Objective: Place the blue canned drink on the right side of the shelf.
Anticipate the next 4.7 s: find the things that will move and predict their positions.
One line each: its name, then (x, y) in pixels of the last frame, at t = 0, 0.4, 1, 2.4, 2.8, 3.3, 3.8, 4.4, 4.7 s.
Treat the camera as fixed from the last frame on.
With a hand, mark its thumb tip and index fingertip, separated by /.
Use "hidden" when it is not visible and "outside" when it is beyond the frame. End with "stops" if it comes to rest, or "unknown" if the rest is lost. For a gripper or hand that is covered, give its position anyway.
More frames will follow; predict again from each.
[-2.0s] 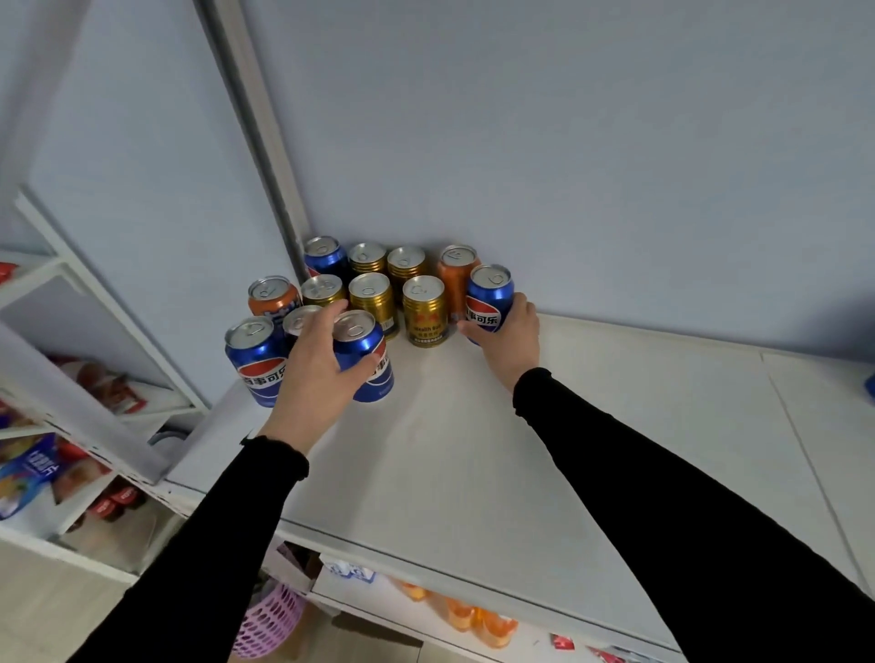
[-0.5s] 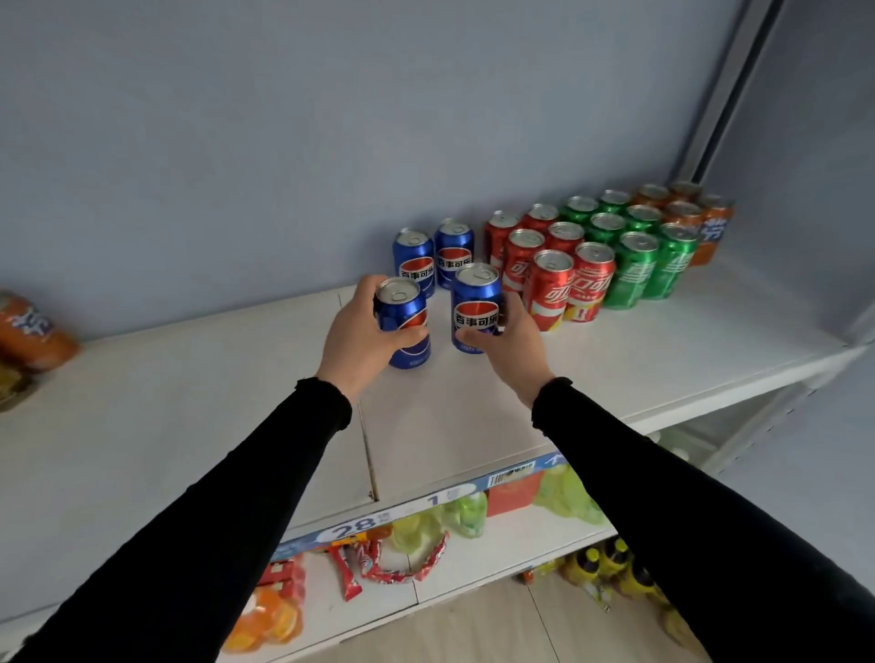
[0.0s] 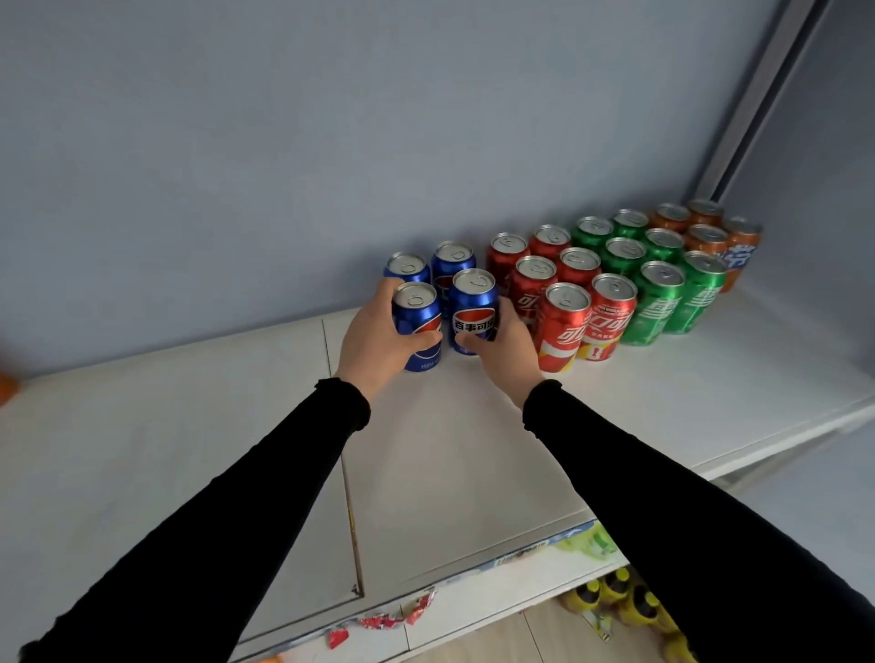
blue Pepsi can: outside outside outside outside outside outside outside (263, 496) (411, 439)
blue Pepsi can: outside outside outside outside outside outside outside (377, 476) (509, 406)
left hand: (442, 335)/(414, 292) (455, 328)/(420, 284) (307, 463)/(288, 427) outside outside outside outside (281, 542)/(260, 472) (439, 474)/(411, 417)
right hand: (459, 338)/(480, 300) (467, 334)/(483, 289) (368, 458)/(351, 395) outside outside outside outside (347, 477)/(395, 429) (483, 406)/(524, 365)

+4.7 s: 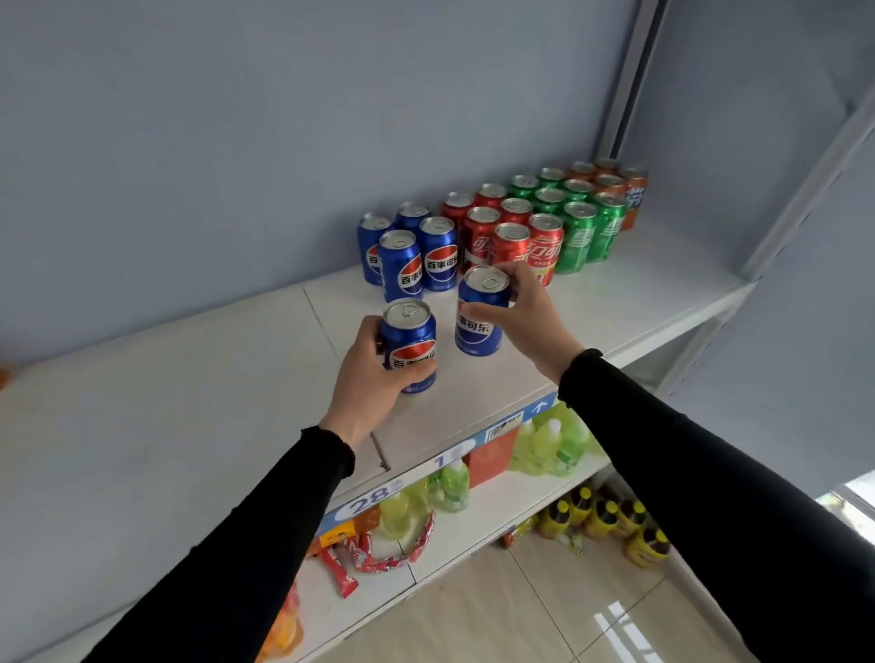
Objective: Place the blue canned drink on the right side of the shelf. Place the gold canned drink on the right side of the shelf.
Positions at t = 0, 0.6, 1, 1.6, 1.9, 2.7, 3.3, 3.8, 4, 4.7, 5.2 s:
blue Pepsi can: (409, 346) (424, 293) stops
blue Pepsi can: (481, 310) (471, 278) stops
gold drink can: outside outside outside outside outside outside outside outside outside (275, 303) (289, 286)
gold drink can: outside outside outside outside outside outside outside outside (75, 376) (343, 281) (339, 272)
left hand: (436, 365)/(407, 328) (446, 319)/(414, 286) (450, 321)/(417, 287) (330, 419)/(297, 392) (96, 578)/(71, 549) outside outside outside outside (297, 315)/(263, 283) (311, 299)/(280, 270)
right hand: (462, 310)/(488, 278) (465, 304)/(481, 268) (471, 299)/(479, 271) (389, 352)/(384, 334) (192, 477)/(188, 452) outside outside outside (33, 403)/(95, 382) (326, 304)/(353, 277) (324, 293)/(354, 263)

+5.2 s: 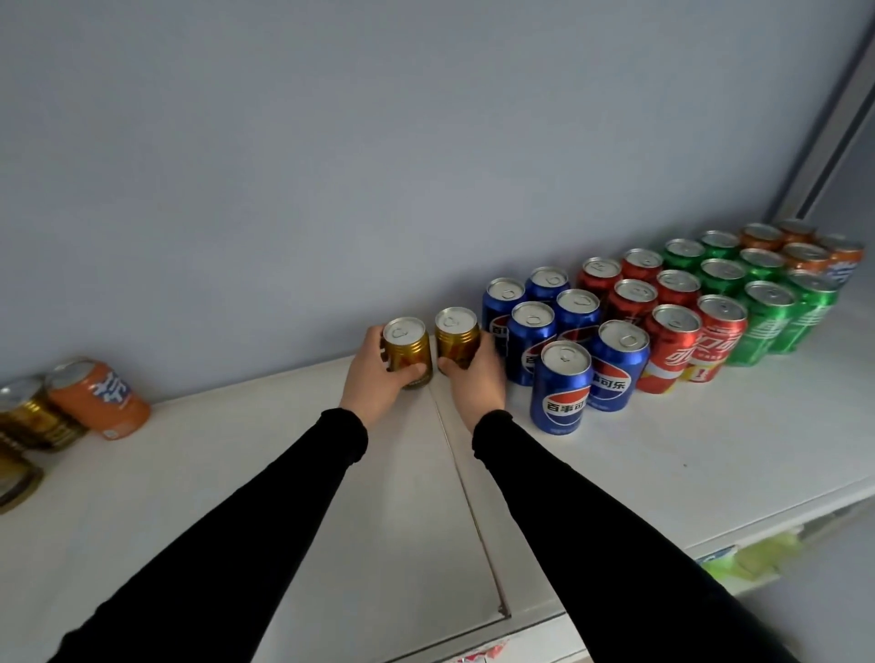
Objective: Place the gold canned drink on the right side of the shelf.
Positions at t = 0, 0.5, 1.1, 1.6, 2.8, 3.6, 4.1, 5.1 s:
gold drink can: outside outside outside outside (278, 442) (423, 388) (418, 382) (418, 382)
gold drink can: outside outside outside outside (355, 430) (478, 366) stops
left hand: (427, 369)/(400, 333) (342, 438)/(328, 410) outside outside (274, 476)/(270, 404) (432, 406)/(418, 344) (385, 444)/(349, 383) outside
right hand: (440, 362)/(474, 329) (383, 419)/(389, 383) (26, 533)/(47, 489) outside (320, 447)/(369, 403) (462, 383)/(493, 341) (445, 444)/(478, 379) (5, 476)/(60, 429)

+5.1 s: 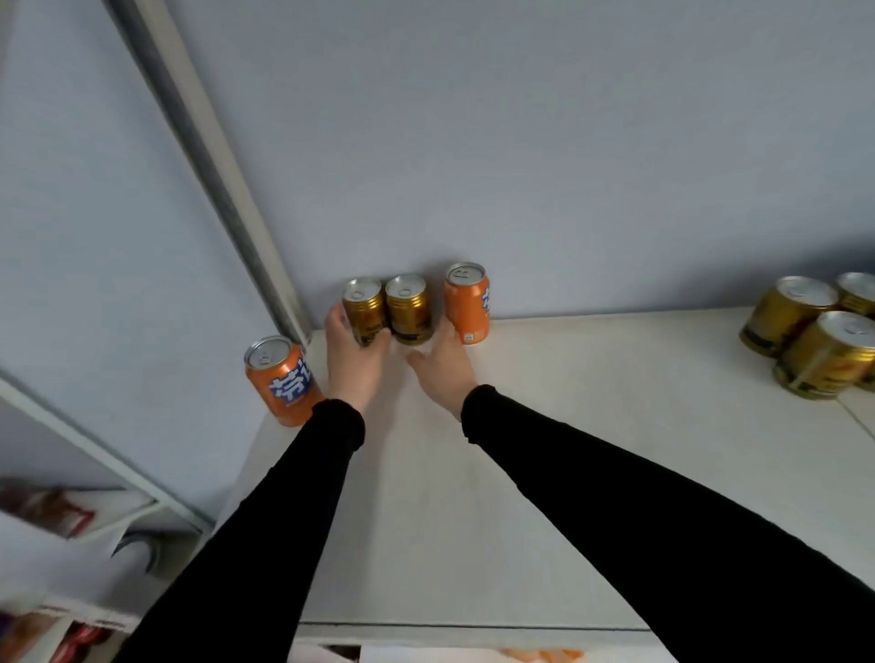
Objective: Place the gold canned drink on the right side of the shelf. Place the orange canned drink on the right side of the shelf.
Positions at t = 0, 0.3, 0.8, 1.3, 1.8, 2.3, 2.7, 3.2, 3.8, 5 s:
gold drink can: (365, 309) (364, 307) (365, 327) (671, 375) (867, 402) stops
gold drink can: (409, 308) (408, 304) (421, 321) (839, 394) outside outside outside stops
orange Fanta can: (283, 380) (283, 380) (283, 380) (283, 380) (283, 380) (283, 380) (283, 380) (283, 380) (285, 379) outside
orange Fanta can: (468, 302) (468, 302) (468, 302) (468, 302) (468, 302) (468, 302) (468, 302) (468, 302) (465, 303) outside
left hand: (388, 331)/(349, 302) (389, 326)/(350, 294) (396, 337)/(357, 315) (725, 418)/(679, 362) outside outside/(864, 373) (834, 467)/(786, 418) (442, 450)/(411, 424) (318, 388)/(280, 369) outside
right hand: (405, 353)/(431, 323) (398, 331)/(433, 303) (397, 345)/(433, 318) (786, 418)/(848, 392) outside outside outside (546, 407)/(545, 379) (457, 336)/(485, 295) outside

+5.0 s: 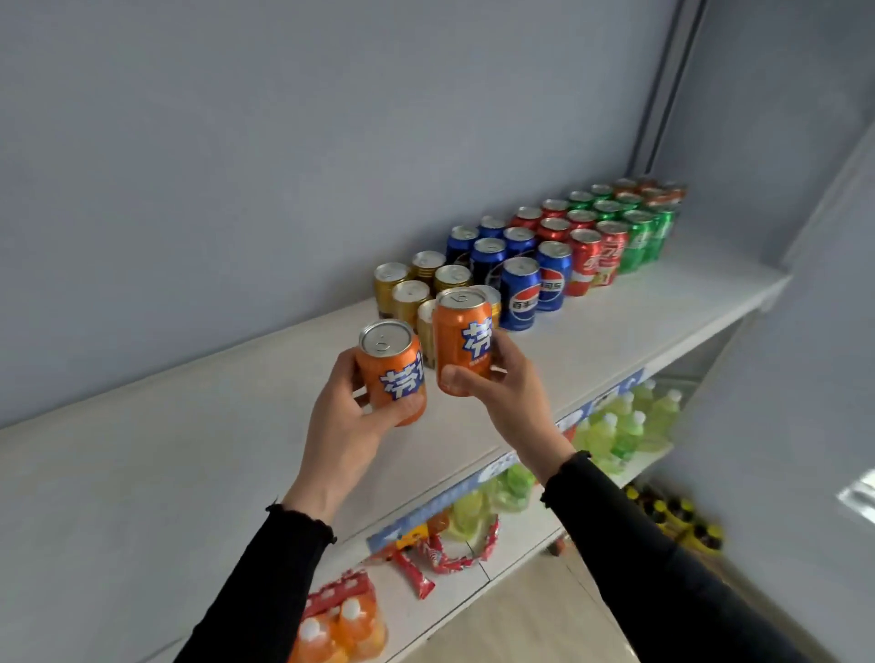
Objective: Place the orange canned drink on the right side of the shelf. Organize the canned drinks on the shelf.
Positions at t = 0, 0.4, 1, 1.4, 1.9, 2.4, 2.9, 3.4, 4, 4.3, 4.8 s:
orange Fanta can: (391, 372) (648, 346) (733, 259) (717, 230) (700, 215) (706, 214) (715, 214) (708, 213) stops
orange Fanta can: (463, 339) (727, 323) (782, 242) (757, 214) (733, 201) (742, 197) (741, 201) (734, 202) stops
left hand: (422, 402)/(388, 358) (670, 372)/(629, 323) (744, 284)/(719, 250) (728, 251)/(701, 227) (705, 232)/(668, 212) (699, 254)/(678, 215) (708, 214)/(686, 203) (693, 218)/(684, 203) (675, 189)/(656, 190) (666, 194)/(647, 197) (631, 176)/(614, 177)
right hand: (442, 369)/(463, 335) (691, 348)/(697, 325) (749, 267)/(755, 256) (732, 240)/(734, 230) (709, 227)/(700, 215) (712, 230)/(710, 208) (707, 202)/(697, 197) (698, 205)/(688, 201) (673, 187)/(676, 187) (668, 195)/(670, 194) (645, 176)/(639, 169)

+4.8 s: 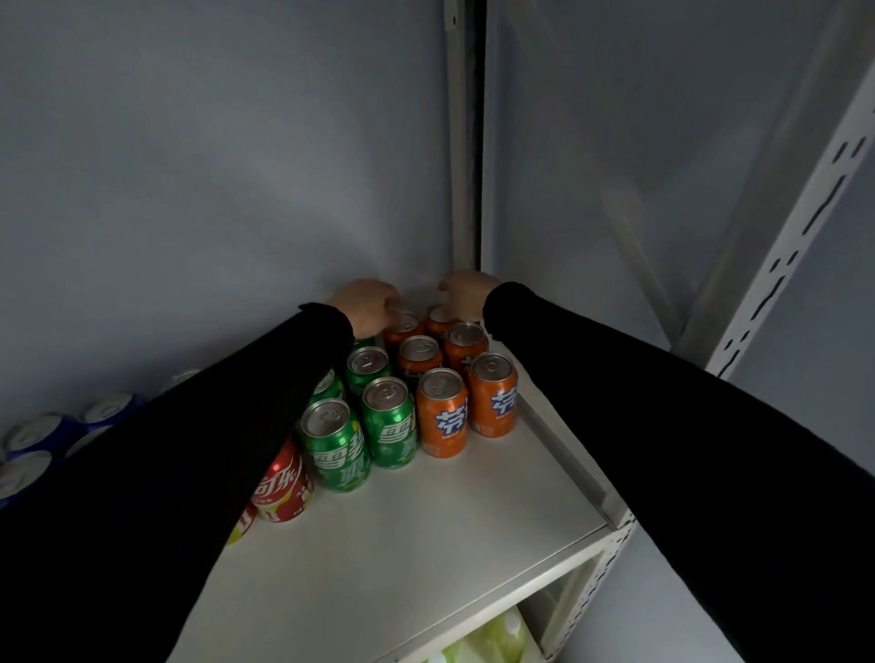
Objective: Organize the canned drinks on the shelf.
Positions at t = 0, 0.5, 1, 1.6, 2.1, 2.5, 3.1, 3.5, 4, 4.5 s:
green Sprite can: (390, 422) (390, 422) (390, 422) (390, 422) (389, 427) (387, 434) (366, 454) stops
red Coca-Cola can: (237, 525) (237, 525) (237, 525) (237, 525) (237, 525) (237, 525) (201, 504) stops
red Coca-Cola can: (280, 484) (280, 484) (280, 484) (280, 484) (280, 484) (280, 484) (263, 479) (270, 480) stops
left hand: (403, 313)/(392, 308) (414, 323)/(403, 320) (332, 325)/(326, 312) (323, 385)/(317, 365) (349, 436)/(345, 402) (339, 442)/(343, 405) (206, 469)/(203, 444) (191, 495)/(208, 455) (161, 424)/(164, 402) (203, 430)/(182, 419)
right hand: (436, 310)/(446, 291) (434, 314)/(438, 309) (373, 318)/(372, 307) (366, 375)/(365, 360) (380, 422)/(382, 393) (377, 427)/(373, 397) (254, 451)/(246, 416) (254, 475)/(235, 445) (242, 386)/(244, 369) (223, 420)/(251, 393)

